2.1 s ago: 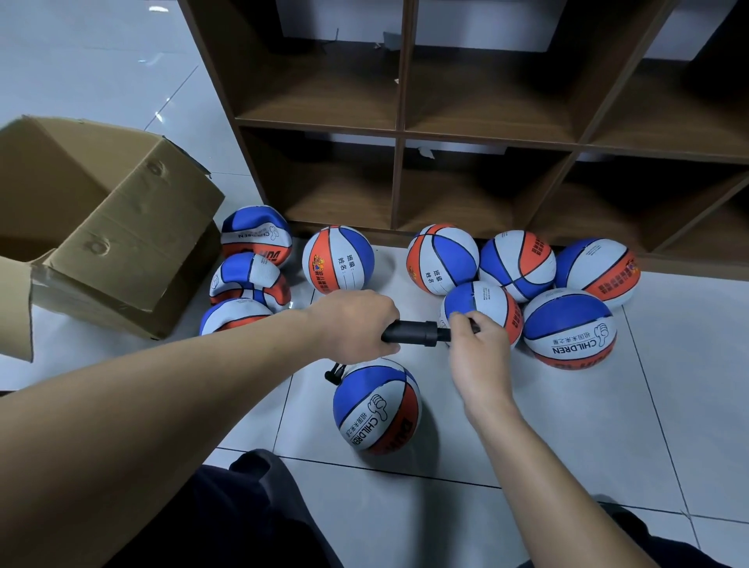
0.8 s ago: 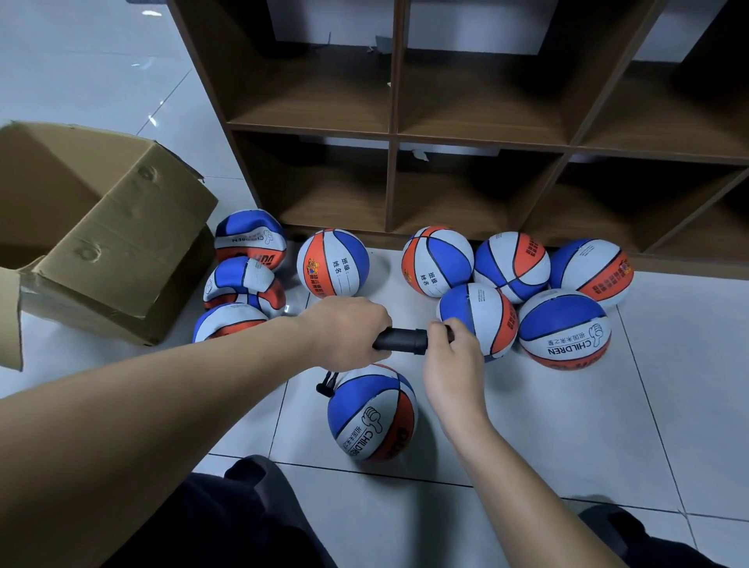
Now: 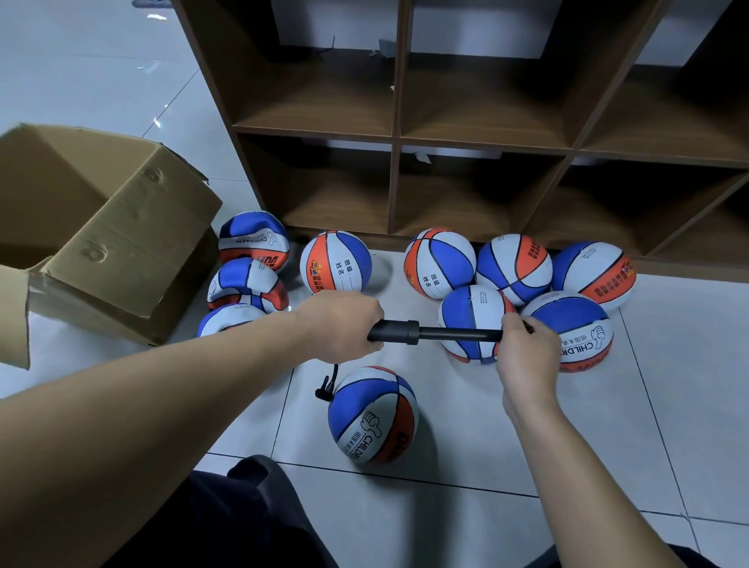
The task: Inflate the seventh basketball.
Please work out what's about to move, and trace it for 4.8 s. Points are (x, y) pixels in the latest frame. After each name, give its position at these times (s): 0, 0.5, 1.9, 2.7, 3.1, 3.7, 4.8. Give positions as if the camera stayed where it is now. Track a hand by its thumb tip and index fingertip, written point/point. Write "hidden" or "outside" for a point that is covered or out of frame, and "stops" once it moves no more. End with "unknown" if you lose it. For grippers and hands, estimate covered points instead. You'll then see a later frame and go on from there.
left hand: (378, 335)/(361, 334) (383, 335)/(366, 336) (380, 335)/(364, 334) (387, 340)/(371, 339) (389, 339)/(374, 337) (372, 332)/(359, 334) (392, 337)/(378, 336)
right hand: (508, 320)/(504, 339) (468, 325)/(473, 344) (505, 318)/(502, 338) (440, 320)/(446, 345) (451, 321)/(459, 340) (489, 325)/(492, 342) (457, 319)/(464, 338)

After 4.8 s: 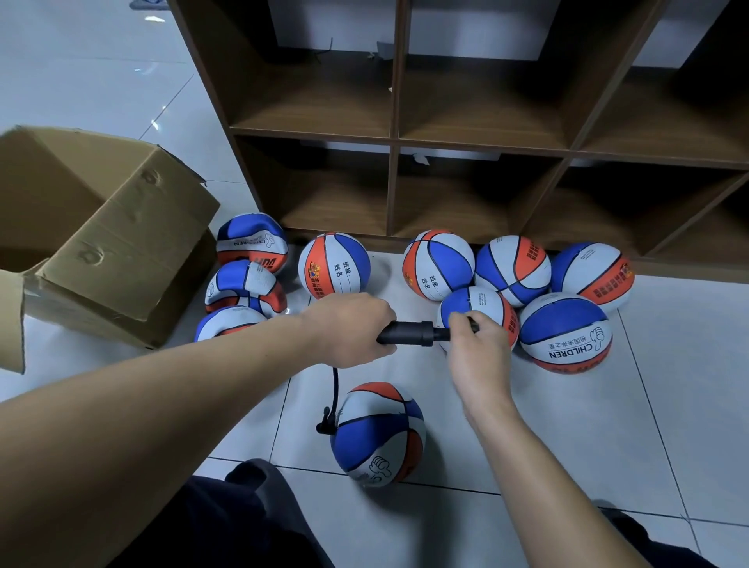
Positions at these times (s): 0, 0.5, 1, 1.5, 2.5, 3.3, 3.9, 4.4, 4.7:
black hand pump with hose: (394, 334) (379, 333) (387, 335) (392, 340) (371, 330) (386, 340) (380, 332) (379, 334) (387, 337)
left hand: (391, 340)/(377, 338) (371, 335)/(357, 338) (382, 336)/(365, 338) (386, 341)/(371, 341) (363, 331)/(349, 334) (378, 340)/(361, 341) (375, 337)/(360, 337) (372, 334)/(357, 337) (381, 337)/(365, 340)
right hand: (456, 321)/(463, 340) (495, 325)/(493, 342) (455, 327)/(464, 345) (439, 320)/(443, 348) (475, 330)/(483, 348) (433, 324)/(436, 348) (504, 326)/(512, 341) (468, 322)/(474, 344) (446, 324)/(454, 348)

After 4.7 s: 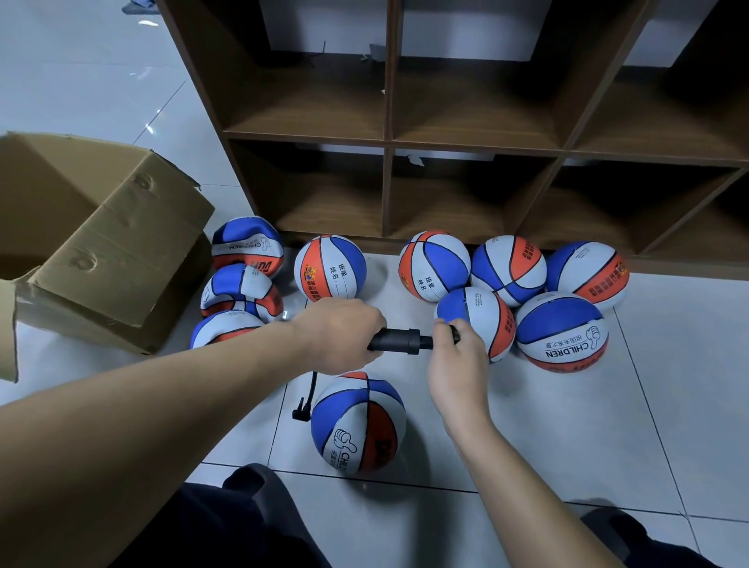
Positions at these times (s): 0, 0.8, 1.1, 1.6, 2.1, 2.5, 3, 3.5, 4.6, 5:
black hand pump with hose: (383, 340) (366, 325) (371, 330) (378, 336) (385, 341) (373, 331) (372, 332) (387, 338) (373, 334) (380, 335)
left hand: (377, 340)/(361, 343) (363, 329)/(348, 332) (368, 331)/(352, 333) (373, 335)/(357, 338) (380, 341)/(365, 343) (369, 339)/(351, 337) (367, 335)/(351, 337) (382, 338)/(365, 340) (371, 338)/(353, 339) (378, 340)/(359, 340)
right hand: (442, 325)/(450, 350) (492, 315)/(495, 336) (488, 319)/(484, 335) (450, 324)/(455, 346) (433, 321)/(437, 348) (486, 319)/(492, 341) (476, 320)/(475, 341) (437, 316)/(437, 345) (490, 319)/(482, 336) (462, 310)/(458, 342)

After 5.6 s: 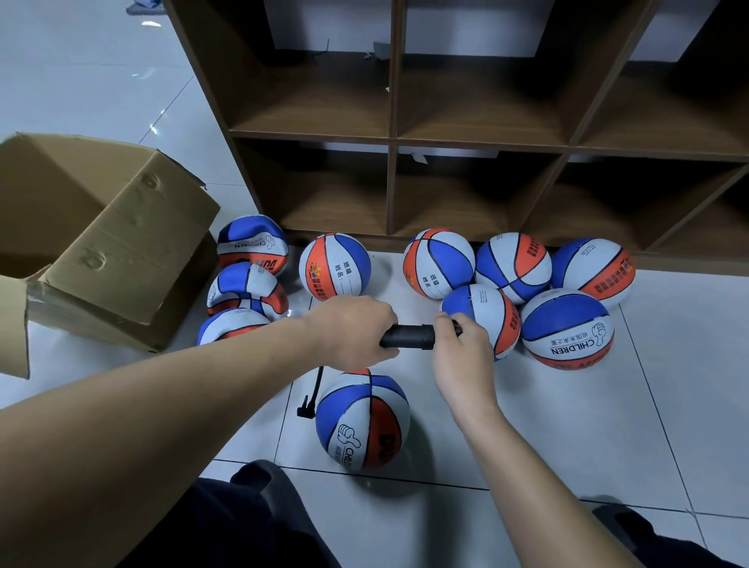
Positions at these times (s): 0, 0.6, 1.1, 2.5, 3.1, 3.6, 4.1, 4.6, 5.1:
black hand pump with hose: (394, 336) (383, 335) (385, 336) (374, 337) (393, 337) (394, 334) (383, 334) (388, 334) (392, 339)
left hand: (394, 342)/(377, 340) (380, 339)/(362, 339) (381, 338)/(363, 339) (371, 344)/(352, 343) (389, 341)/(371, 341) (391, 342)/(371, 339) (380, 339)/(362, 337) (385, 339)/(367, 339) (388, 344)/(371, 343)
right hand: (444, 314)/(447, 341) (506, 325)/(514, 342) (471, 321)/(476, 344) (485, 324)/(484, 344) (442, 314)/(446, 341) (450, 313)/(458, 340) (511, 317)/(502, 334) (464, 314)/(467, 341) (439, 316)/(442, 343)

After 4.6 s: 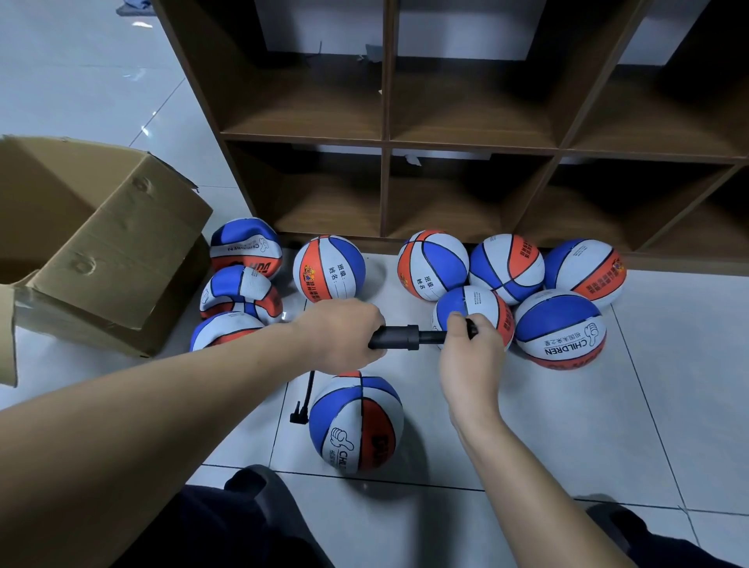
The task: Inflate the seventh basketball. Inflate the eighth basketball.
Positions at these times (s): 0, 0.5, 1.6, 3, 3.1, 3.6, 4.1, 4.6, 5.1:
black hand pump with hose: (383, 337) (386, 341) (380, 339) (302, 348) (303, 358) (323, 358) (338, 364) (283, 335) (212, 317)
blue, white and orange basketball: (356, 422) (356, 422) (356, 422) (353, 412) (362, 409) (372, 395) (372, 396) (378, 396) (373, 334)
left hand: (379, 341)/(361, 342) (383, 347)/(365, 346) (378, 344)/(359, 345) (302, 365)/(290, 359) (302, 378)/(291, 375) (337, 382)/(328, 372) (339, 389)/(332, 383) (285, 362)/(277, 353) (219, 349)/(212, 340)
right hand: (458, 316)/(461, 343) (433, 318)/(437, 346) (464, 317)/(467, 341) (336, 460)/(348, 368) (344, 451)/(364, 359) (355, 415)/(391, 342) (344, 425)/(364, 356) (353, 433)/(372, 348) (348, 364)/(370, 300)

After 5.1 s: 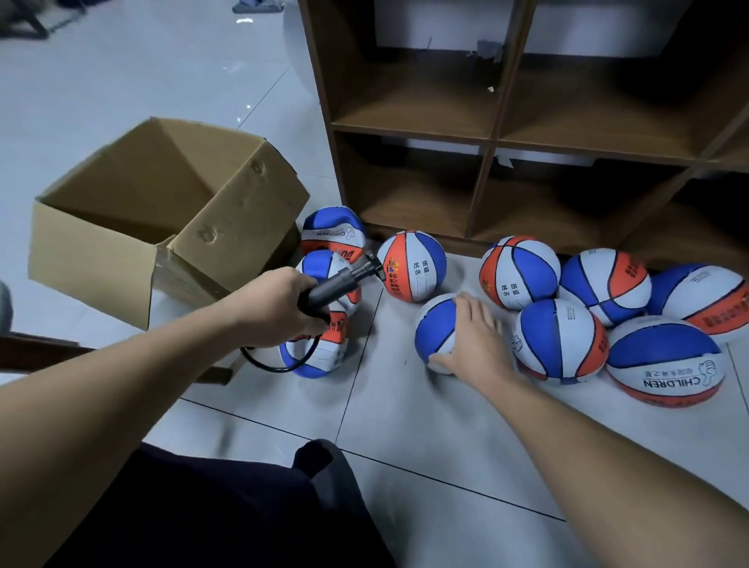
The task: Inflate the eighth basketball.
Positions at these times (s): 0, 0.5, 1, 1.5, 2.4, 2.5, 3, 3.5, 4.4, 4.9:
black hand pump with hose: (321, 295) (300, 277) (284, 268) (289, 268) (450, 285) (464, 291) (494, 295) (503, 297) (500, 331) (494, 306)
blue, white and orange basketball: (456, 334) (454, 315) (448, 324) stops
deflated blue, white and orange basketball: (314, 338) (314, 338) (309, 331) (315, 350) (478, 367) (485, 365) (510, 370) (505, 384) (495, 402) (499, 400)
left hand: (323, 326)/(318, 316) (301, 305)/(291, 299) (279, 295)/(279, 286) (282, 294)/(280, 286) (454, 314)/(438, 309) (466, 321)/(450, 315) (498, 323)/(485, 318) (494, 323)/(485, 314) (497, 360)/(485, 348) (490, 332)/(476, 321)
right hand: (428, 360)/(457, 299) (432, 325)/(446, 282) (307, 326)/(330, 305) (320, 369)/(339, 322) (464, 359)/(499, 323) (466, 359)/(504, 322) (488, 358)/(522, 331) (491, 371)/(514, 332) (481, 373)/(499, 368) (490, 363)/(513, 372)

